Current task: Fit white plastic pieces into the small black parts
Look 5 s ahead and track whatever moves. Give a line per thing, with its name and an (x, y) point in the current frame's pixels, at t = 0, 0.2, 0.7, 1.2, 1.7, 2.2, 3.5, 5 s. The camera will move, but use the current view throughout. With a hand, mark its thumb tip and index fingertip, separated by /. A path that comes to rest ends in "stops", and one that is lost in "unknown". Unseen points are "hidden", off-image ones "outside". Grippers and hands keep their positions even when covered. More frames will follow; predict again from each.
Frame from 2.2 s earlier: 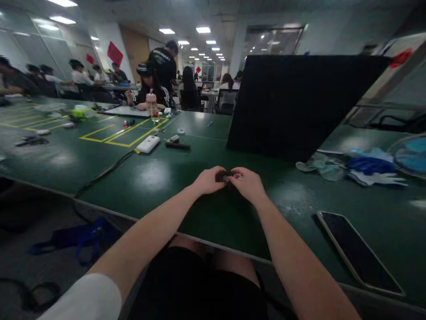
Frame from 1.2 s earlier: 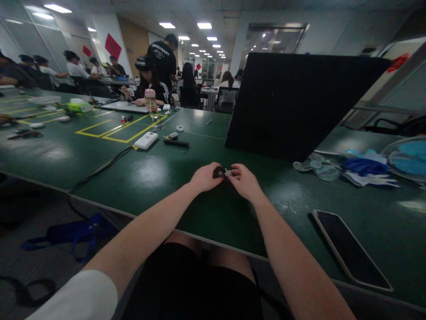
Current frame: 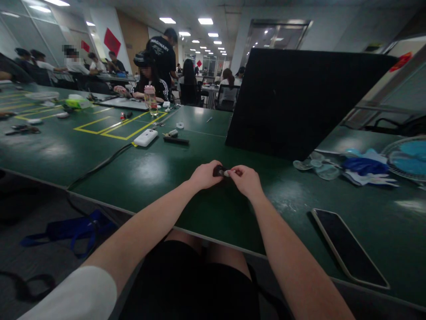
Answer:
small black lock-like part: (219, 171) (220, 171) (220, 172) (220, 172) (219, 171) (219, 171) (175, 162) (253, 175)
small white key-like piece: (227, 173) (229, 174) (229, 175) (229, 174) (229, 174) (229, 174) (185, 165) hidden
left hand: (222, 178)/(222, 167) (222, 178)/(222, 167) (222, 178)/(223, 166) (222, 178)/(223, 166) (222, 178)/(223, 167) (222, 178)/(222, 166) (178, 169)/(179, 158) (259, 179)/(251, 169)
right hand: (229, 173)/(230, 174) (230, 167)/(234, 178) (234, 164)/(236, 179) (233, 165)/(236, 179) (233, 165)/(236, 180) (233, 165)/(235, 180) (232, 164)/(232, 178) (289, 156)/(265, 162)

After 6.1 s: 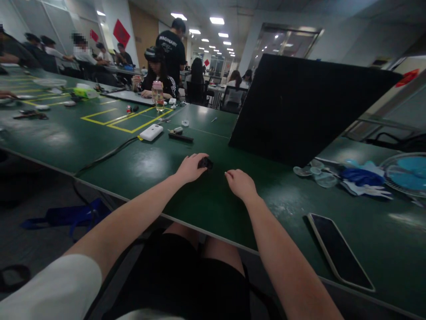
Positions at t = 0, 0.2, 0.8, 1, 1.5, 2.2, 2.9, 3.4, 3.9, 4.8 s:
small black lock-like part: (206, 164) (207, 167) (209, 172) (206, 168) (209, 174) (208, 171) (208, 171) (210, 173) (179, 158) (168, 145)
small white key-like piece: hidden (224, 176) (235, 189) (237, 189) (230, 183) (220, 175) (220, 173) (219, 176) (188, 160) (171, 153)
left hand: (204, 168)/(207, 157) (207, 172)/(209, 161) (210, 177)/(213, 165) (207, 173)/(208, 162) (211, 180)/(214, 169) (210, 178)/(212, 167) (210, 178)/(212, 167) (211, 181)/(214, 169) (181, 164)/(183, 154) (169, 145)/(166, 140)
right hand: (225, 175)/(225, 176) (227, 176)/(225, 172) (233, 164)/(235, 168) (230, 179)/(238, 180) (218, 175)/(223, 176) (221, 177)/(221, 171) (224, 173)/(221, 171) (219, 175)/(222, 183) (227, 167)/(230, 180) (221, 172)/(224, 183)

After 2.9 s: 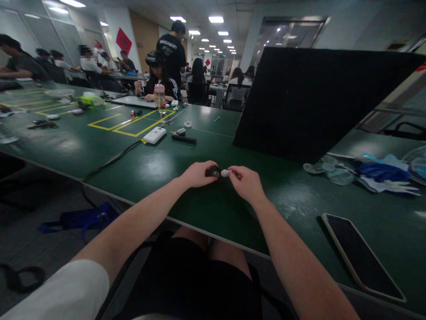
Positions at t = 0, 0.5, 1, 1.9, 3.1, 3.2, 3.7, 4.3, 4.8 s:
small black lock-like part: (213, 172) (215, 174) (183, 159) (172, 147) (221, 157) (222, 161) (229, 172) stops
small white key-like piece: (225, 173) (224, 176) (192, 161) (175, 155) hidden hidden hidden (242, 175) (240, 177)
left hand: (215, 179)/(218, 167) (217, 181)/(219, 169) (185, 165)/(187, 155) (173, 147)/(170, 142) (224, 157)/(219, 151) (227, 163)/(222, 154) (232, 178)/(236, 166) (235, 179)/(234, 169) (235, 182)/(235, 170)
right hand: (230, 173)/(227, 171) (224, 175)/(228, 183) (233, 166)/(236, 180) (227, 172)/(230, 183) (256, 176)/(264, 177) (255, 179)/(260, 179) (233, 173)/(232, 172) (249, 159)/(239, 165) (241, 163)/(237, 171)

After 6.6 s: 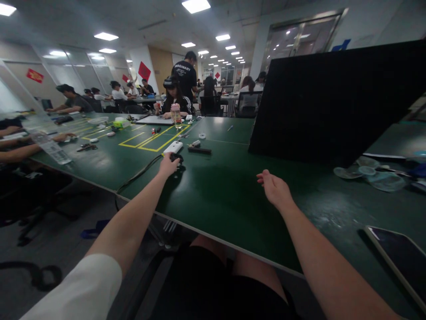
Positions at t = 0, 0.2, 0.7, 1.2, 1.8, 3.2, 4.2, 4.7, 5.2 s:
small black lock-like part: (176, 159) (212, 164) (250, 176) (232, 175) (235, 183) (236, 185) (173, 166) (203, 164) (244, 176)
small white key-like piece: (180, 168) (199, 173) (258, 188) (259, 186) (246, 187) (243, 188) (177, 173) hidden hidden
left hand: (186, 159)/(182, 153) (215, 166)/(212, 158) (251, 172)/(247, 168) (234, 182)/(236, 169) (241, 192)/(242, 180) (241, 193)/(239, 183) (170, 170)/(176, 162) (205, 167)/(203, 158) (243, 174)/(240, 167)
right hand: (264, 171)/(257, 177) (252, 181)/(255, 180) (256, 190)/(256, 188) (253, 188)/(255, 187) (246, 188)/(241, 188) (244, 178)/(239, 181) (255, 175)/(249, 180) (240, 192)/(244, 182) (250, 191)/(247, 188)

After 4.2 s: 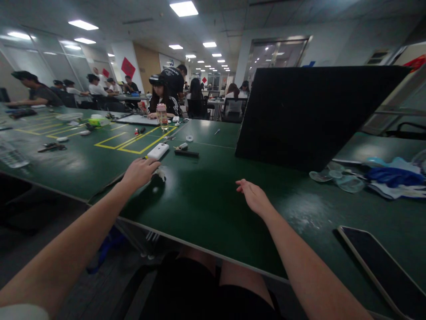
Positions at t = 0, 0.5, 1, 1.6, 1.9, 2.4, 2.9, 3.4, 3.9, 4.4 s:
small black lock-like part: (157, 170) (190, 167) (231, 180) (226, 188) (226, 190) (227, 189) (225, 188) (223, 186) (171, 172) (143, 162)
small white key-like piece: (162, 177) hidden hidden (235, 188) (244, 186) (245, 194) (238, 185) (233, 188) (179, 173) (154, 172)
left hand: (154, 174)/(161, 165) (192, 170)/(190, 161) (231, 178)/(227, 171) (230, 196)/(232, 182) (230, 198)/(232, 184) (228, 194)/(228, 182) (228, 193)/(227, 181) (227, 193)/(226, 181) (174, 177)/(174, 166) (145, 166)/(146, 155)
right hand: (242, 180)/(236, 185) (227, 197)/(231, 186) (237, 195)/(235, 193) (237, 187)/(236, 184) (236, 187)/(239, 178) (244, 193)/(242, 192) (242, 181)/(241, 181) (236, 189)/(235, 189) (235, 184)/(236, 187) (235, 189)/(236, 189)

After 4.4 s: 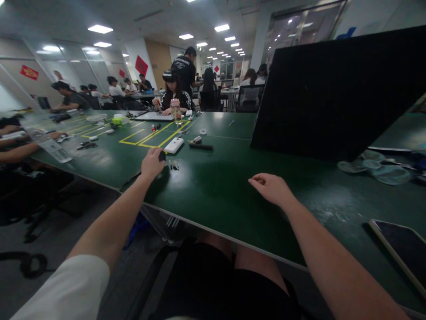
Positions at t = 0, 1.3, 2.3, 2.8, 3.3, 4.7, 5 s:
small black lock-like part: (162, 156) (232, 161) (247, 176) stops
small white key-like piece: (172, 165) (257, 179) (254, 177) (251, 180) hidden (257, 178) (257, 180)
left hand: (164, 160)/(164, 150) (235, 159)/(230, 157) (250, 181)/(250, 171) (249, 182)/(251, 171) (251, 182)/(252, 171) (249, 182)/(247, 171) (249, 182)/(248, 171)
right hand: (251, 181)/(252, 181) (267, 175)/(263, 171) (256, 177)/(254, 178) (254, 181)/(251, 184) (259, 172)/(258, 174) (260, 176)/(264, 167) (258, 180)/(257, 180)

